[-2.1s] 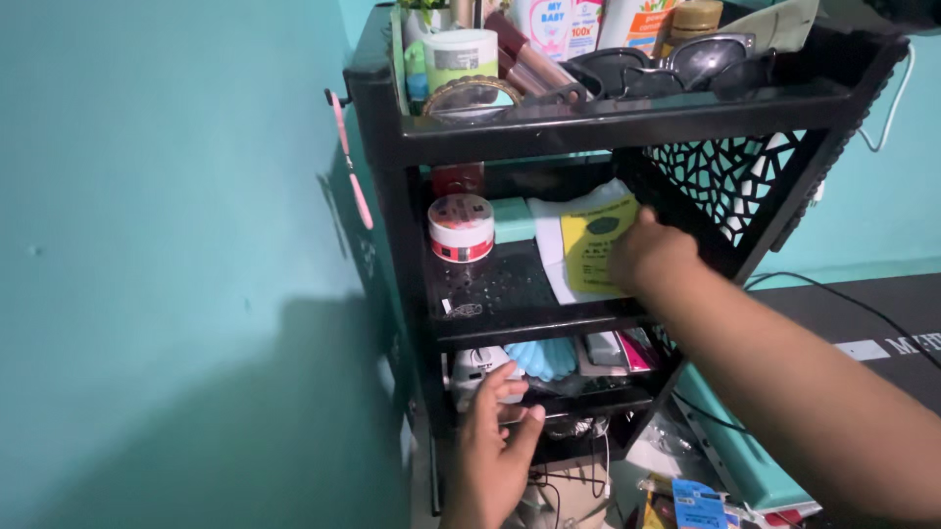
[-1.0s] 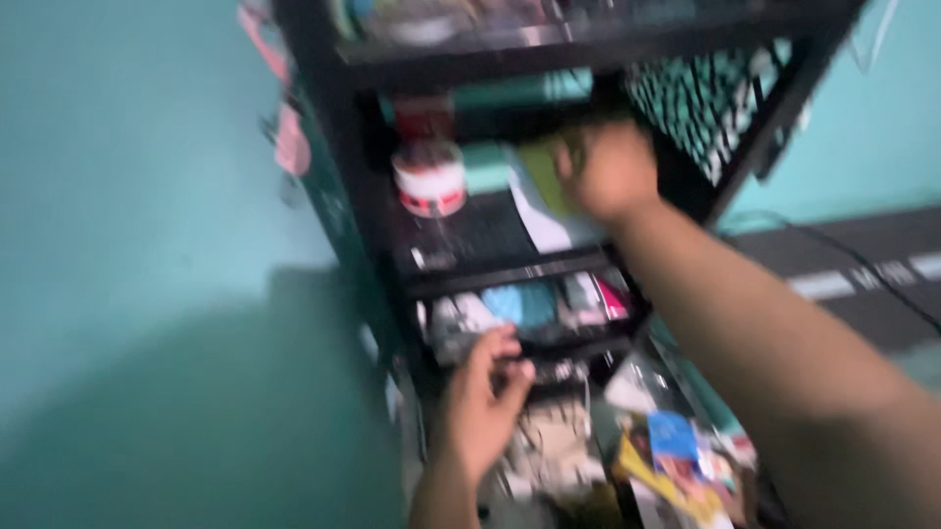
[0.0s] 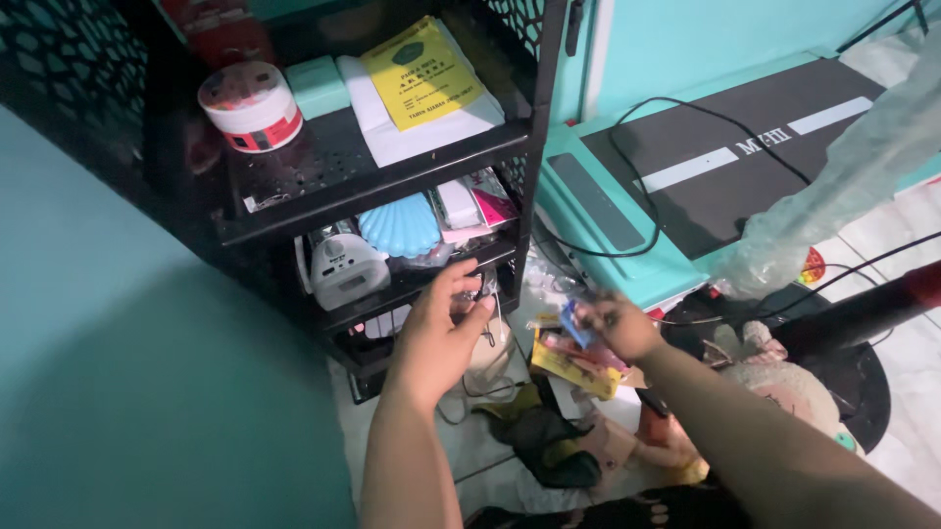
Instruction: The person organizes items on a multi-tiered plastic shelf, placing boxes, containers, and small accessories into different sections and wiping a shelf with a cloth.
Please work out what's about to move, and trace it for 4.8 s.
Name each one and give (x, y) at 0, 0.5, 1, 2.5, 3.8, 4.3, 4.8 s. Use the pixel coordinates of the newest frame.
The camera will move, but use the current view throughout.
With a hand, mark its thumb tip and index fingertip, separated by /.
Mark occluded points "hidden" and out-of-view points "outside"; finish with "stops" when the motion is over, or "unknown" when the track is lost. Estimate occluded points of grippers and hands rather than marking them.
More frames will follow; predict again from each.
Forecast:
blue photo card: (576, 323) (557, 287) (551, 292) (525, 312) (264, 207) stops
left hand: (491, 304)/(472, 262) (535, 299)/(528, 285) (542, 297)/(531, 282) (511, 301)/(513, 280) (288, 298)/(262, 289) (317, 280)/(283, 270) (464, 284)/(458, 273)
right hand: (583, 317)/(578, 312) (580, 273)/(566, 281) (579, 280)/(577, 256) (546, 305)/(540, 297) (278, 201)/(289, 182) (298, 181)/(279, 187) (585, 369)/(577, 309)

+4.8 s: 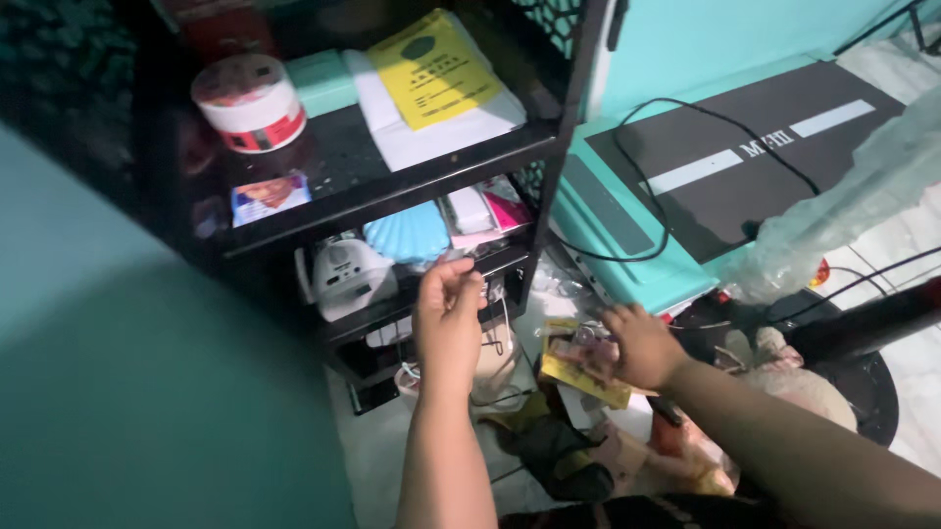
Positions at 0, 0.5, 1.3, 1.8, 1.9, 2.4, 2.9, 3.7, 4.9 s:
yellow blister pack with pink toy: (582, 370) (588, 356) (588, 329) (557, 307) (551, 296) (554, 271) (558, 267) (392, 86) (274, 100)
keychain with pink strap: (591, 345) (593, 328) (594, 298) (625, 284) (625, 300) (594, 343) (597, 369) stops
left hand: (477, 273)/(470, 261) (489, 278)/(481, 265) (566, 319)/(536, 306) (520, 294)/(524, 289) (512, 289)/(512, 280) (512, 284)/(498, 257) (520, 282)/(497, 256) (364, 281)/(370, 247) (321, 289)/(332, 266)
right hand: (597, 362)/(589, 300) (610, 361)/(617, 322) (604, 334)/(598, 303) (619, 316)/(619, 296) (618, 334)/(622, 312) (600, 354)/(613, 314) (609, 273)/(592, 267) (444, 106)/(440, 116) (304, 97)/(299, 103)

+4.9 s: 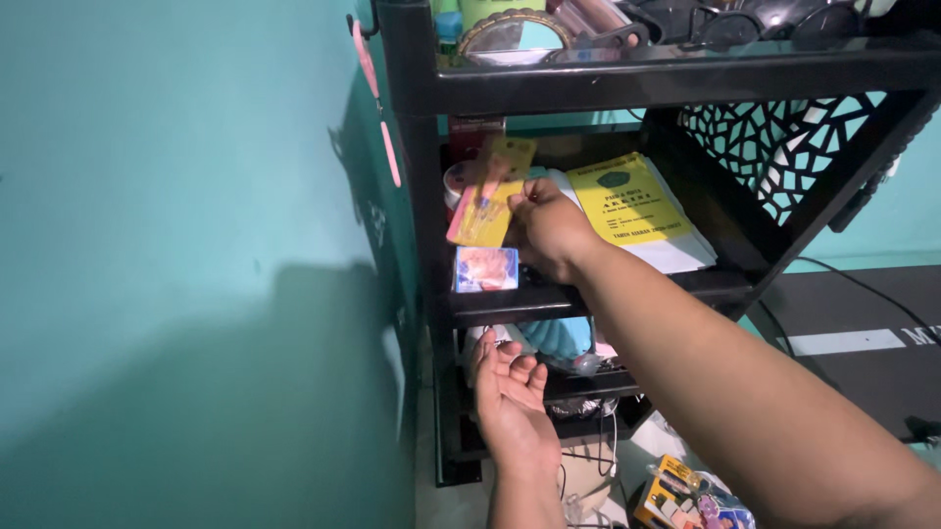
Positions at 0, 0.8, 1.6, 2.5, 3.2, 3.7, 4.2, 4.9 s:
yellow blister pack with pink toy: (491, 191) (482, 213) (488, 205) stops
keychain with pink strap: (709, 510) (709, 510) (709, 510) (739, 470) (735, 422) (661, 240) (542, 264) (579, 266)
left hand: (484, 352)/(491, 334) (487, 352)/(493, 334) (507, 349)/(514, 336) (618, 379)/(609, 370) (704, 440)/(704, 438) (550, 360)/(536, 336) (530, 364)/(520, 346) (579, 362)/(573, 347)
right hand: (512, 193)/(502, 196) (494, 228)/(504, 225) (583, 194)/(598, 195) (734, 482)/(748, 480) (742, 448)/(727, 429) (682, 268)/(678, 239) (557, 270)/(546, 249) (785, 386)/(769, 386)

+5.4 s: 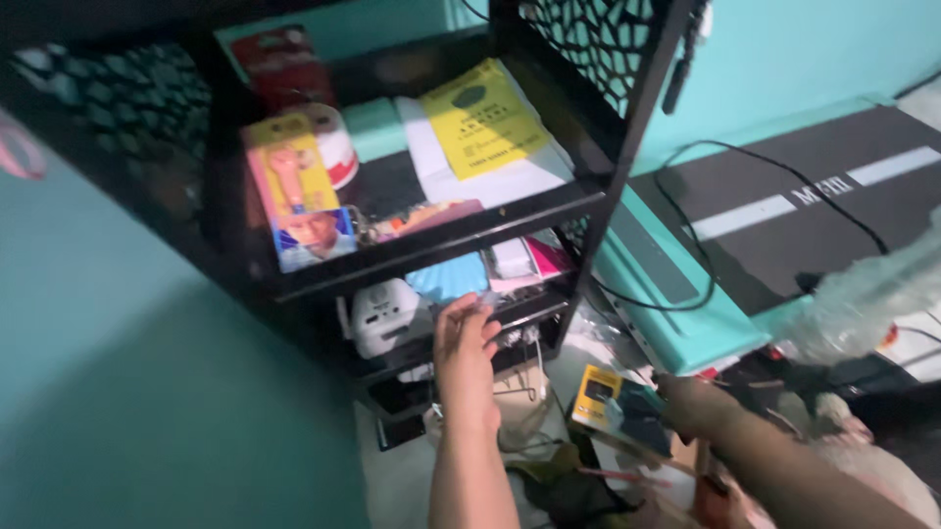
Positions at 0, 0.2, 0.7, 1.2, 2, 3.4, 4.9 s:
teal stapler: (653, 398) (590, 327) (401, 228) stops
yellow and grey cardboard box: (629, 416) (629, 416) (629, 416) (629, 416) (614, 445) (563, 381) (580, 361)
left hand: (480, 311)/(476, 298) (465, 312)/(457, 298) (439, 321)/(431, 308) (479, 323)/(472, 310) (505, 315)/(498, 303) (497, 369)/(528, 322) (528, 346)/(519, 341)
right hand: (664, 415)/(649, 384) (614, 350)/(585, 318) (477, 199)/(441, 188) (631, 381)/(622, 355) (638, 393)/(623, 373) (759, 475)/(726, 430) (741, 337)/(733, 335)

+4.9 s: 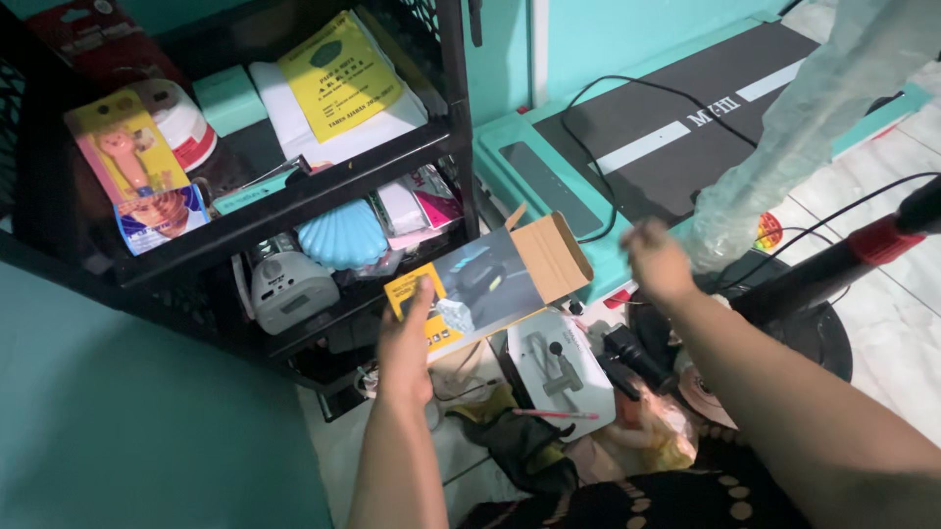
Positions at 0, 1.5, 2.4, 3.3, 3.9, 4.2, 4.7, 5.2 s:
yellow and grey cardboard box: (473, 291) (476, 292) (466, 263) (542, 342) (527, 339) (529, 340) (487, 332) (404, 209)
black flashlight: (635, 359) (590, 237) hidden hidden hidden hidden hidden hidden
left hand: (422, 284)/(422, 283) (431, 282)/(408, 268) (407, 286)/(444, 261) (545, 332)/(510, 282) (521, 318)/(474, 253) (516, 310)/(489, 272) (463, 292)/(431, 258) (303, 320)/(223, 256)
right hand: (630, 251)/(627, 251) (609, 250)/(600, 221) (647, 207)/(656, 158) (607, 218)/(578, 187) (545, 274)/(532, 265) (548, 274)/(532, 278) (544, 292)/(523, 217) (447, 218)/(477, 159)

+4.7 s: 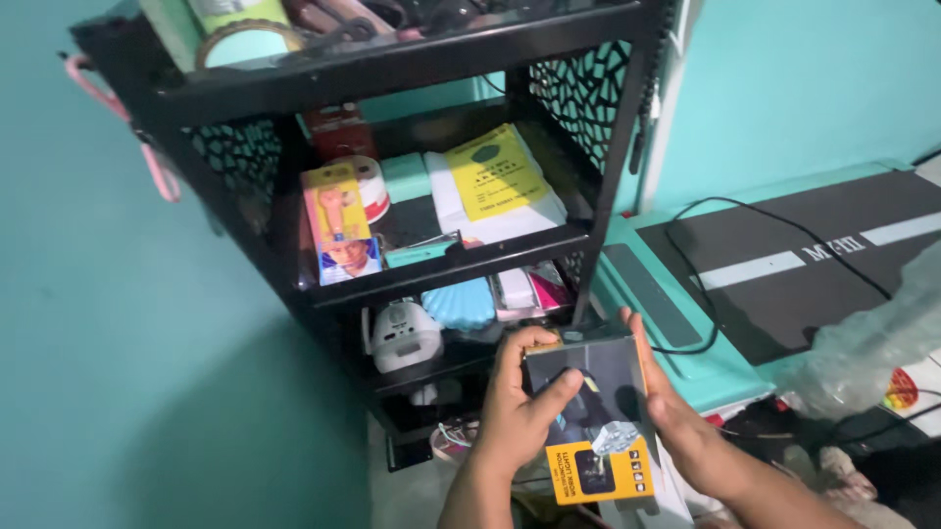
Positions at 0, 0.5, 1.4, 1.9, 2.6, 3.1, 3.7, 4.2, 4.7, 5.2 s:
yellow and grey cardboard box: (591, 417) (535, 291) (467, 153) (456, 150) (472, 153) stops
white box with product picture: (669, 492) (669, 492) (669, 492) (669, 492) (669, 492) (669, 492) (619, 452) (586, 437) (597, 404) (697, 418)
left hand: (576, 374)/(549, 337) (462, 370)/(397, 306) (450, 359)/(433, 314) (450, 357)/(431, 314) (460, 339)/(441, 296) (532, 344)/(522, 322) (545, 353)/(532, 333) (535, 351)/(523, 332) (531, 361)/(522, 337) (635, 388)/(585, 357)
right hand: (659, 389)/(639, 316) (580, 306)/(611, 261) (466, 121)/(469, 83) (474, 117)/(470, 87) (500, 161)/(474, 117) (668, 474)/(687, 456) (619, 500)/(661, 470) (578, 482)/(629, 431) (605, 474)/(652, 408) (659, 466)/(693, 339)

